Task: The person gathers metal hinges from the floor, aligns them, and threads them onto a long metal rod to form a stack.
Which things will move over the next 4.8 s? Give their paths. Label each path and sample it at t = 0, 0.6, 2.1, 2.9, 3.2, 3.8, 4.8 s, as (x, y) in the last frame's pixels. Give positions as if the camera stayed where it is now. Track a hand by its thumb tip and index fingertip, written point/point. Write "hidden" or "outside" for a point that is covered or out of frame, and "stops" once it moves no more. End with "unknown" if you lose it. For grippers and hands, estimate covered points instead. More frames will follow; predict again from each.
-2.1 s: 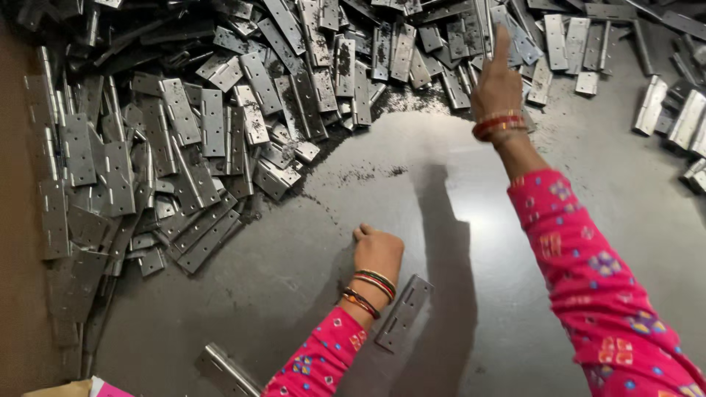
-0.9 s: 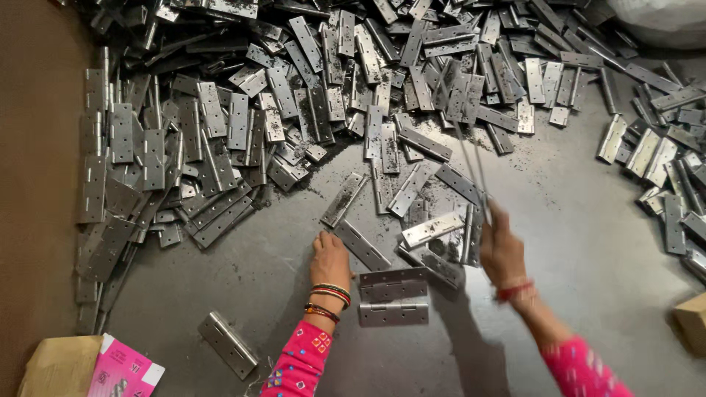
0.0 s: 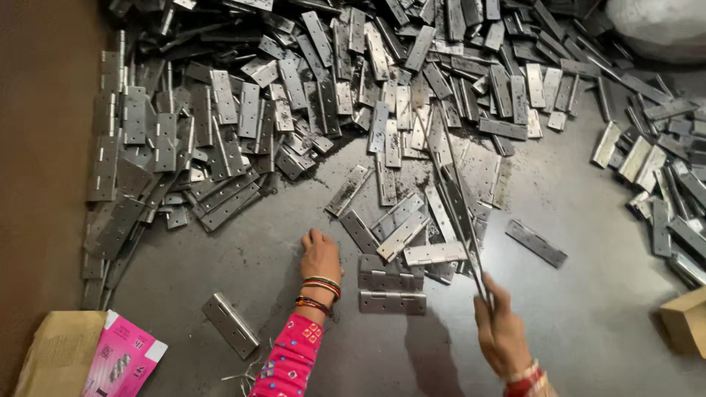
long bent metal rod: (457, 204) (371, 91) (423, 230) (389, 219) (437, 193) (413, 115) (350, 124)
folded steel hinge: (349, 191) (349, 191) (324, 234) (323, 232) (312, 235) (308, 231) (304, 228)
left hand: (338, 267)/(325, 241) (328, 251)/(323, 245) (336, 272)/(310, 239) (336, 261)/(302, 228) (338, 262)/(301, 229) (334, 261)/(300, 229) (320, 245)/(297, 224)
right hand: (479, 302)/(491, 273) (379, 157)/(389, 125) (467, 317)/(465, 282) (446, 293)/(437, 259) (467, 279)/(473, 244) (430, 168)/(435, 151) (357, 149)/(362, 139)

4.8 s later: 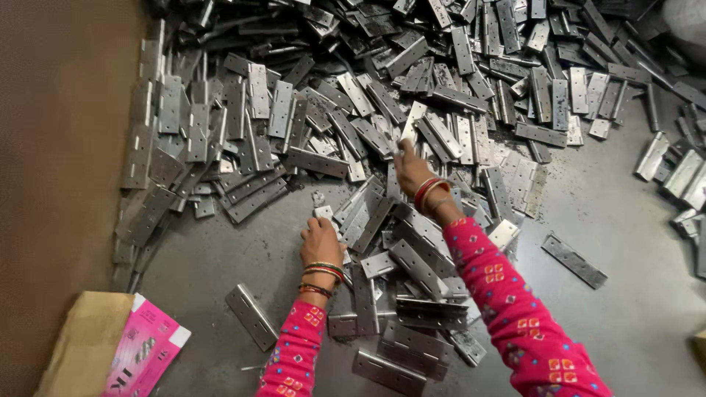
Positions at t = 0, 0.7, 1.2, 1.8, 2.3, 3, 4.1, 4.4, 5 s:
long bent metal rod: (383, 124) (441, 164) (447, 107) (451, 104) (489, 196) (412, 130) (427, 215) (424, 244) (462, 198)
folded steel hinge: (328, 226) (314, 235) (313, 229) (309, 224) (308, 224) (310, 218) (292, 223) (292, 224) (290, 228)
left hand: (343, 244)/(321, 221) (326, 249)/(313, 227) (326, 250)/(308, 224) (320, 245)/(300, 217) (321, 247)/(301, 217) (320, 237)/(300, 209) (307, 237)/(286, 213) (305, 239)/(284, 214) (304, 242)/(285, 230)
right hand: (388, 150)/(393, 140) (459, 227)/(463, 203) (457, 156)/(465, 138) (457, 152)/(465, 137) (506, 272)/(516, 254) (414, 181)/(417, 151) (463, 300)/(464, 273) (454, 343)/(459, 305) (472, 271)/(475, 239)

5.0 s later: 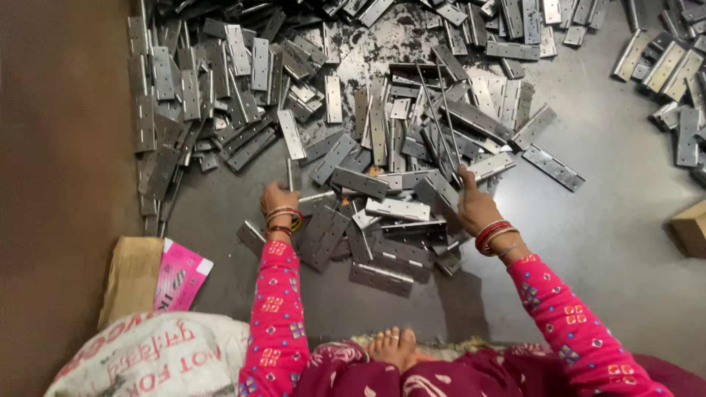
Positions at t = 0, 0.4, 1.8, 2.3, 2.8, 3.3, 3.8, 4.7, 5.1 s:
long bent metal rod: (442, 127) (453, 171) (511, 187) stops
folded steel hinge: (289, 179) (309, 195) hidden hidden hidden hidden hidden hidden hidden
bunch of steel hinges: hidden hidden (394, 244) (405, 257) (377, 282) (387, 273) (404, 279) (411, 280) (420, 258)
left hand: (303, 189)/(285, 182) (326, 199)/(308, 194) (347, 267)/(313, 247) (341, 283)/(332, 265) (372, 293)/(365, 279) (380, 289)/(372, 271) (399, 289)/(401, 256) (399, 295)/(405, 261) (415, 276)/(401, 245)
right hand: (459, 195)/(460, 165) (470, 242)/(474, 213) (401, 269)/(417, 246) (403, 277)/(408, 270) (394, 285)/(396, 260) (394, 283)/(398, 260) (409, 292)/(405, 245) (408, 288)/(410, 254) (432, 257)/(410, 246)

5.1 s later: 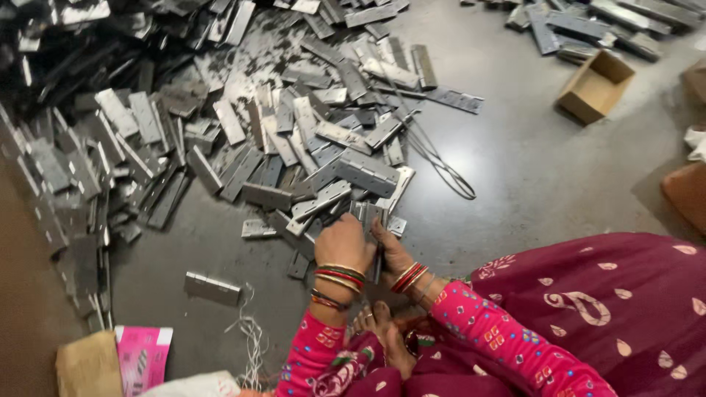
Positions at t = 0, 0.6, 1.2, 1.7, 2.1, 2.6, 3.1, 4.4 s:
bunch of steel hinges: (367, 229) outside hidden hidden hidden hidden hidden hidden
bunch of steel hinges: hidden hidden hidden (364, 170) (385, 180) (339, 173) (345, 212) (355, 234)
left hand: (370, 247)/(346, 226) (396, 241)/(383, 219) (364, 269)/(352, 255) (327, 237)/(292, 237) (285, 251)/(270, 241) (300, 217)/(275, 185) (324, 244)/(292, 216) (332, 257)/(313, 253)
right hand: (374, 223)/(355, 223) outside (415, 168)/(432, 146) (370, 185)/(380, 154) (383, 177)/(394, 168) (331, 188)/(325, 156) (355, 230)/(365, 186) (358, 261)/(387, 232)

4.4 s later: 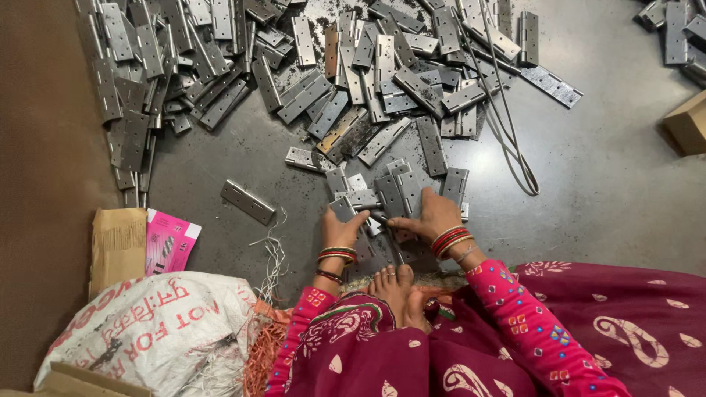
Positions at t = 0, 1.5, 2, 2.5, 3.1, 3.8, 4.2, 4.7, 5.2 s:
bunch of steel hinges: (395, 198) (384, 188) (406, 196) (405, 205) (398, 200) (432, 189) (439, 190) (455, 159) (517, 172)
left hand: (366, 213)/(346, 204) (371, 216)/(365, 187) (381, 215)/(390, 178) (383, 214)/(381, 184) (384, 206)/(385, 182) (404, 200)/(414, 173) (421, 213)/(415, 168) (470, 179)/(455, 175) (396, 253)/(385, 232)
right hand: (391, 224)/(428, 205) (386, 212)/(407, 174) (397, 222)/(404, 169) (399, 221)/(407, 179) (393, 226)/(392, 180) (418, 213)/(424, 175) (416, 213)/(424, 170) (467, 165)/(443, 163) (551, 147)/(536, 139)

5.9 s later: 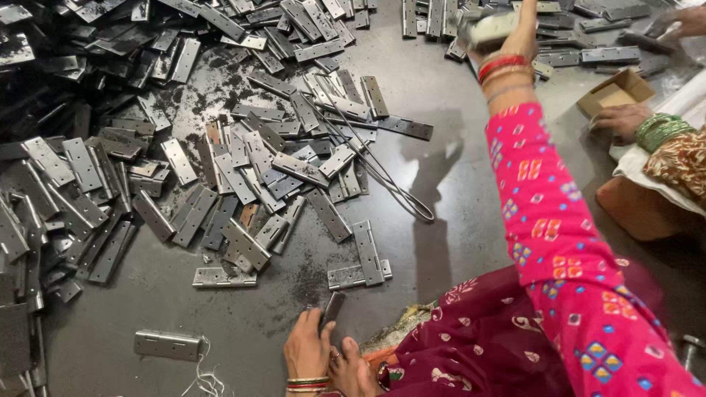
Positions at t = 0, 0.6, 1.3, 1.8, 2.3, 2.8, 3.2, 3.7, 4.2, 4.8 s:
dark steel hinge: (331, 312) (303, 300) (323, 306) (259, 226) hidden hidden hidden hidden hidden hidden
bunch of steel hinges: (364, 265) (362, 258) (353, 277) (316, 189) (298, 179) (346, 228) (337, 238) (323, 230) (324, 232) (325, 252)
left hand: (331, 321)/(320, 313) (314, 308)/(299, 303) (333, 325)/(311, 310) (277, 235)/(256, 224) (295, 243)/(245, 208) (284, 237)/(246, 219) (305, 240)/(260, 238) (318, 226)/(288, 224) (330, 233)/(307, 226) (332, 257)/(317, 240)
right hand: outside (359, 262)/(368, 230) (375, 286)/(363, 256) (328, 200)/(319, 182) (314, 195)/(315, 158) (342, 221)/(357, 212) (342, 228)/(345, 223) (334, 217)/(336, 218) (330, 225)/(340, 223) (336, 247)/(336, 224)

